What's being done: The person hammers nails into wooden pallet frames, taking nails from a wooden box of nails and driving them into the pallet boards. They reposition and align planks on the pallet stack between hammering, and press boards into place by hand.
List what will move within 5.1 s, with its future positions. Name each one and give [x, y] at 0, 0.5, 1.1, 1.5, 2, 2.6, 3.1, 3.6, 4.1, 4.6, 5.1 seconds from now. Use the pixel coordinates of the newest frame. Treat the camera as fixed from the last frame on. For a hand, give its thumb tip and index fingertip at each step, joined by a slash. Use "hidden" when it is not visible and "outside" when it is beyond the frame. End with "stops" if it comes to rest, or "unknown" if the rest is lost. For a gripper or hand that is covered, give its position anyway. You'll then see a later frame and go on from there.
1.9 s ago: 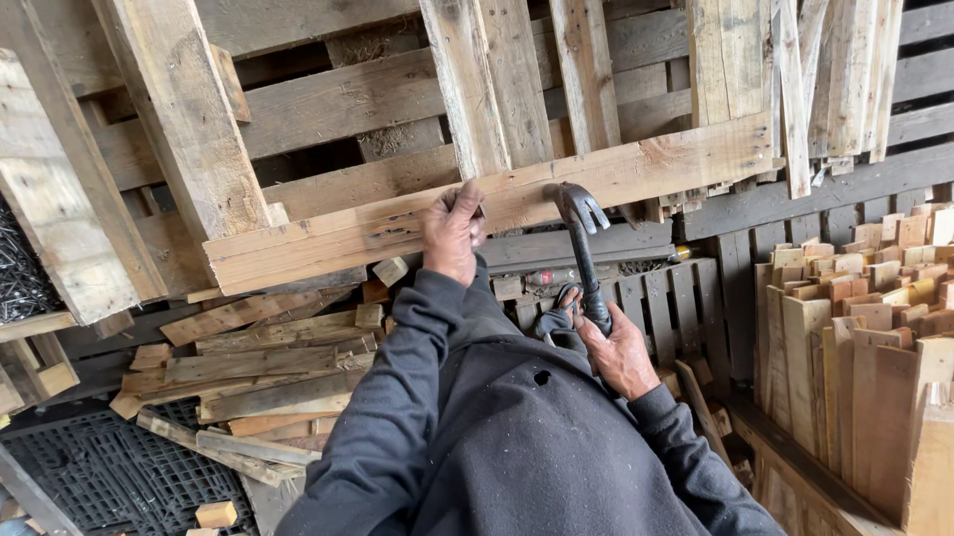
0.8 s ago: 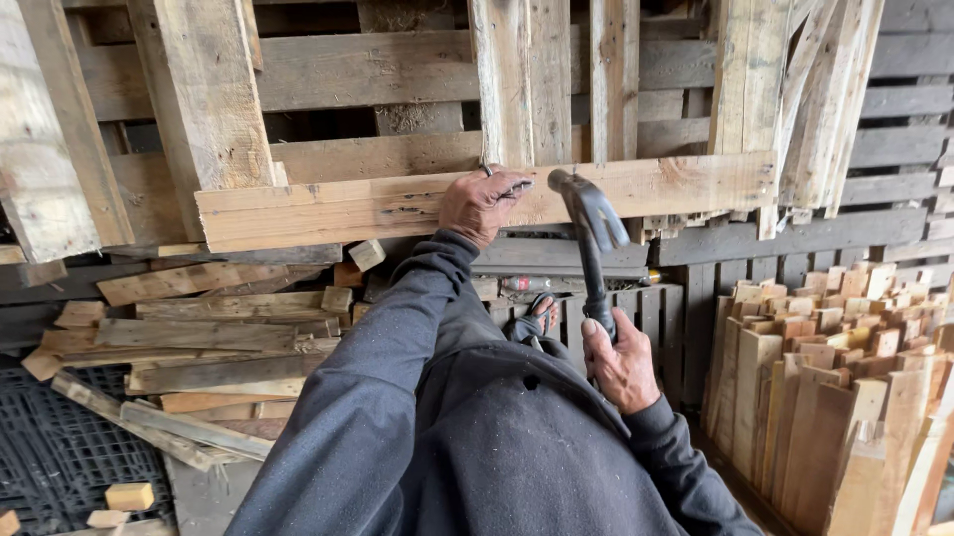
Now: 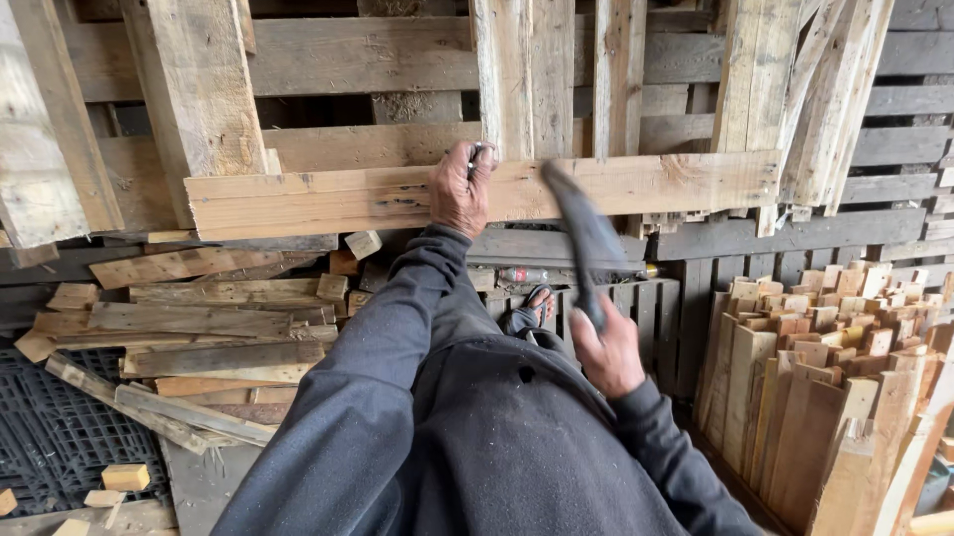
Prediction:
claw hammer: [583, 246] [610, 243] [757, 221] [664, 179] [694, 182] [607, 230] [598, 214] [590, 250] [636, 282] [601, 305] [579, 271]
handful of nails: [474, 158] [445, 111] [457, 124] [458, 128] [471, 127] [486, 109] [493, 85] [488, 112] [458, 138] [469, 127] [482, 112]
left hand: [487, 152]/[484, 155] [466, 110]/[442, 119] [480, 130]/[456, 137] [482, 128]/[456, 134] [492, 128]/[467, 138] [504, 108]/[476, 132] [509, 79]/[485, 106] [504, 112]/[481, 131] [484, 134]/[458, 141] [492, 126]/[468, 136] [500, 113]/[469, 137]
right hand: [577, 315]/[580, 313] [596, 309]/[589, 320] [736, 248]/[725, 271] [700, 250]/[730, 252] [739, 248]/[773, 250] [610, 300]/[602, 314] [589, 270]/[593, 280] [583, 312]/[585, 322] [667, 329]/[689, 326] [612, 367]/[619, 362] [571, 331]/[578, 333]

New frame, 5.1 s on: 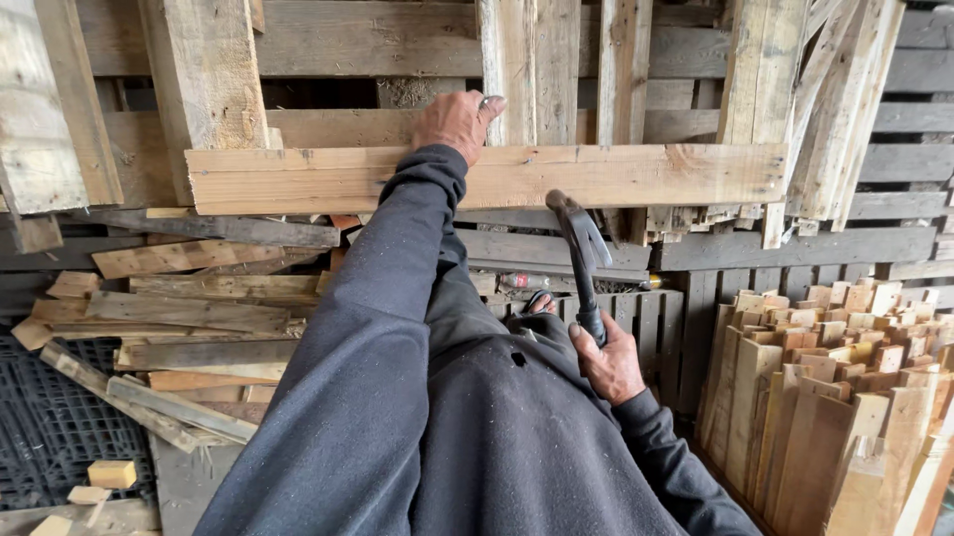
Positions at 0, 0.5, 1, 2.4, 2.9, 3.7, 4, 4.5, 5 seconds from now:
claw hammer: [581, 265] [851, 356] outside [641, 168] [592, 236] [559, 160] [764, 4] outside [743, 72]
handful of nails: [487, 101] [498, 97] [503, 89] hidden [454, 82] [478, 83] [540, 36] outside hidden
left hand: [505, 102]/[473, 127] [511, 96]/[487, 122] [517, 87]/[490, 114] [476, 73]/[472, 85] [461, 67]/[456, 76] [475, 51]/[488, 61] outside/[556, 5] outside outside
right hand: [572, 326]/[579, 329] [731, 368]/[682, 327] [811, 320]/[746, 265] [647, 261]/[636, 267] [607, 286]/[601, 302] [573, 216]/[566, 244] [734, 81]/[726, 86] [812, 45]/[805, 76] [760, 99]/[769, 119]

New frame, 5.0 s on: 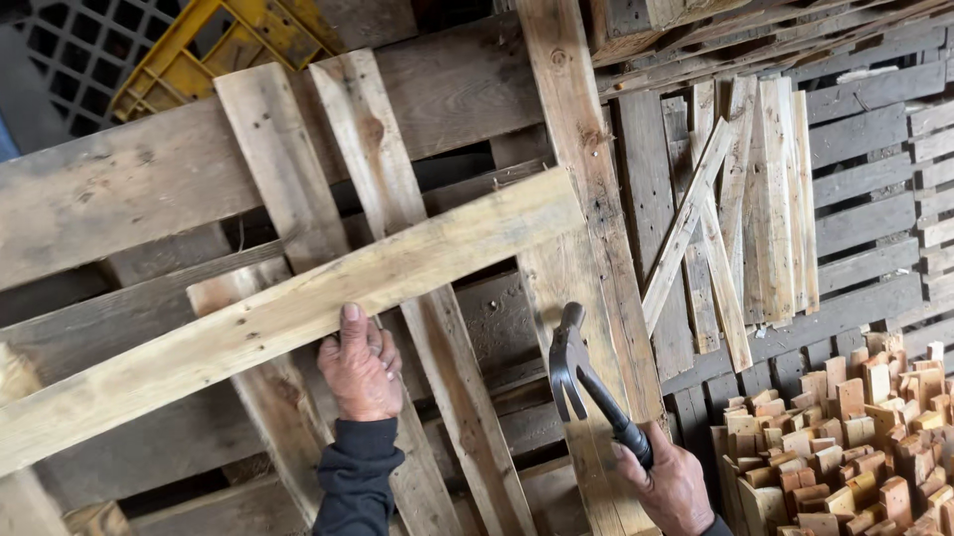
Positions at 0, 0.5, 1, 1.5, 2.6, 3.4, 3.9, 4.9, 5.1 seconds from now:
claw hammer: [598, 393] [590, 402] [562, 363] [541, 351] [493, 406] [582, 333] [573, 324] [588, 300] [589, 300]
pale yellow wooden plank: [283, 316] [288, 299] [310, 295] [308, 295] [286, 299] [271, 298] [275, 293] [264, 287] [264, 287]
left hand: [351, 311]/[363, 336] [369, 328]/[378, 336] [508, 290]/[491, 188] [521, 272]/[494, 194] [521, 284]/[491, 197] [520, 276]/[492, 195] [525, 281]/[496, 193] [481, 273]/[503, 268] [495, 280]/[511, 275]
right hand: [614, 449]/[634, 444] [609, 458]/[628, 454] [571, 426]/[563, 436] [558, 425]/[553, 432] [507, 484]/[514, 487] [586, 405]/[585, 406] [572, 394]/[570, 400] [581, 361]/[577, 367] [580, 362]/[577, 369]

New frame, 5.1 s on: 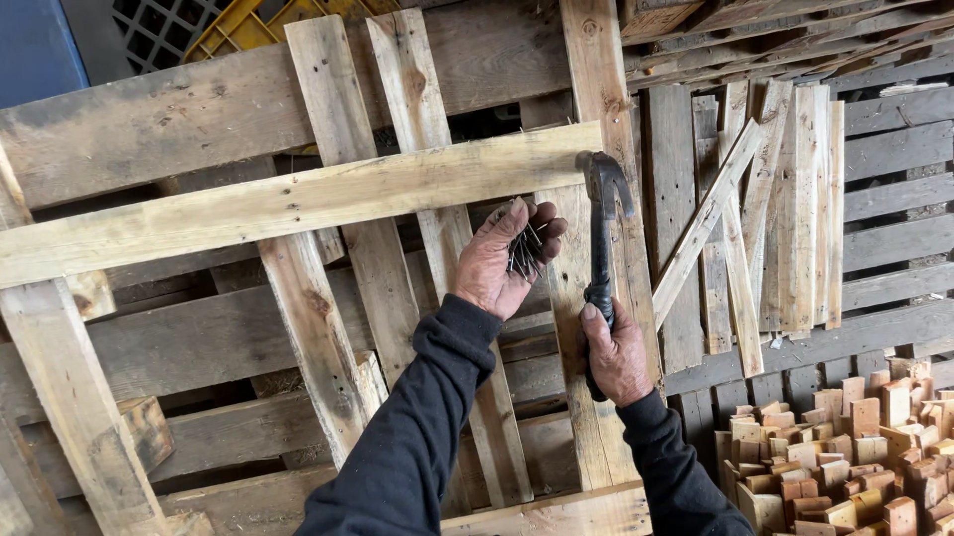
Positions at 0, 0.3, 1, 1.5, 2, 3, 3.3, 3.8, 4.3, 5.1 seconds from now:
claw hammer: [601, 253] [598, 256] [598, 263] [600, 248] [599, 269] [643, 254] [674, 230] [605, 286] [631, 266] [689, 241]
handful of nails: [525, 249] [536, 253] [547, 257] [547, 315] [534, 334] [539, 314] [545, 300] [535, 147] [565, 143] [581, 145]
left hand: [515, 210]/[529, 210] [534, 211]/[544, 215] [541, 213]/[564, 216] [527, 271]/[539, 276] [491, 277]/[521, 292] [530, 279]/[546, 280] [555, 290]/[567, 291] [563, 151]/[561, 151] [585, 143]/[575, 142] [597, 148]/[589, 138]
right hand: [587, 309]/[584, 319] [585, 313]/[581, 318] [583, 317]/[579, 317] [565, 322]/[573, 303] [556, 348]/[568, 324] [577, 330]/[597, 311] [589, 305]/[608, 289] [574, 343]/[577, 337] [612, 328]/[601, 327] [667, 314]/[653, 317]

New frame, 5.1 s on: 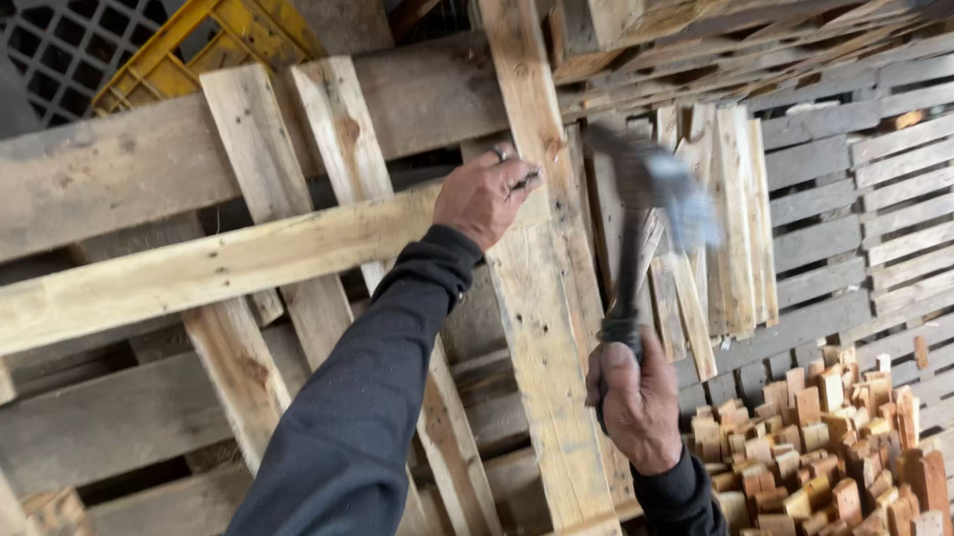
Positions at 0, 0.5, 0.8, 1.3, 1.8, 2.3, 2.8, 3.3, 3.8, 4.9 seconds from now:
claw hammer: [629, 271] [632, 301] [558, 337] [571, 296] [602, 252] [604, 245] [592, 257] [576, 234] [251, 304] [115, 359]
handful of nails: [522, 180] [503, 169] [515, 183] [462, 161] [438, 142] [438, 147] [431, 141] [362, 294] [29, 412] outside
left hand: [537, 183]/[528, 174] [515, 177]/[510, 169] [512, 192]/[520, 169] [481, 144]/[473, 139] [454, 124]/[448, 127] [454, 124]/[447, 117] [435, 127]/[438, 124] [347, 262]/[362, 272] outside/[8, 385] outside
right hand: [615, 345]/[603, 346] [607, 377]/[585, 373] [555, 395]/[538, 399] [573, 360]/[566, 371] [605, 309]/[600, 300] [626, 306]/[616, 330] [591, 295]/[588, 313] [575, 299]/[572, 311] [266, 357]/[304, 362] [119, 414]/[175, 416]

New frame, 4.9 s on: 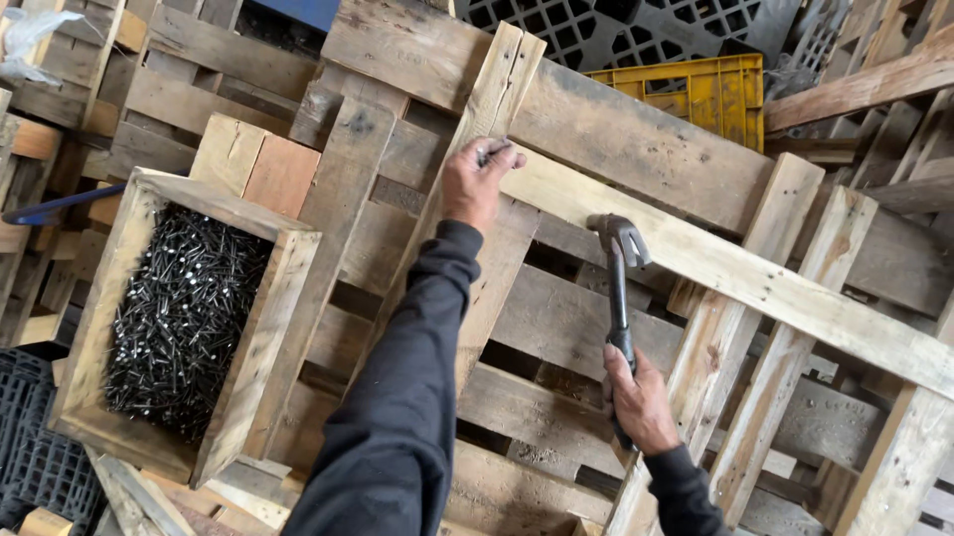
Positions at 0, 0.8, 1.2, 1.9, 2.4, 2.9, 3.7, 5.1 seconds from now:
claw hammer: [617, 305] [614, 252] [665, 223] [667, 204] [630, 244] [643, 257] [528, 232] [608, 272]
handful of nails: [489, 153] [498, 172] [471, 178] [498, 142] [484, 161] [484, 161] [513, 140] [492, 152]
pale yellow wooden plank: [753, 280] [753, 280] [753, 280] [740, 273] [728, 276] [723, 278] [729, 269] [732, 273]
left hand: [514, 142]/[514, 139] [515, 164]/[511, 156] [486, 155]/[483, 143] [522, 150]/[520, 156] [508, 165]/[510, 173] [510, 169]/[506, 177] [520, 166]/[513, 158] [515, 161]/[511, 160]
right hand: [609, 347]/[607, 368] [600, 319]/[595, 319] [632, 309]/[618, 293] [674, 256]/[645, 285] [657, 281]/[638, 323] [659, 308]/[643, 336] [558, 282]/[590, 255] [601, 329]/[596, 344]

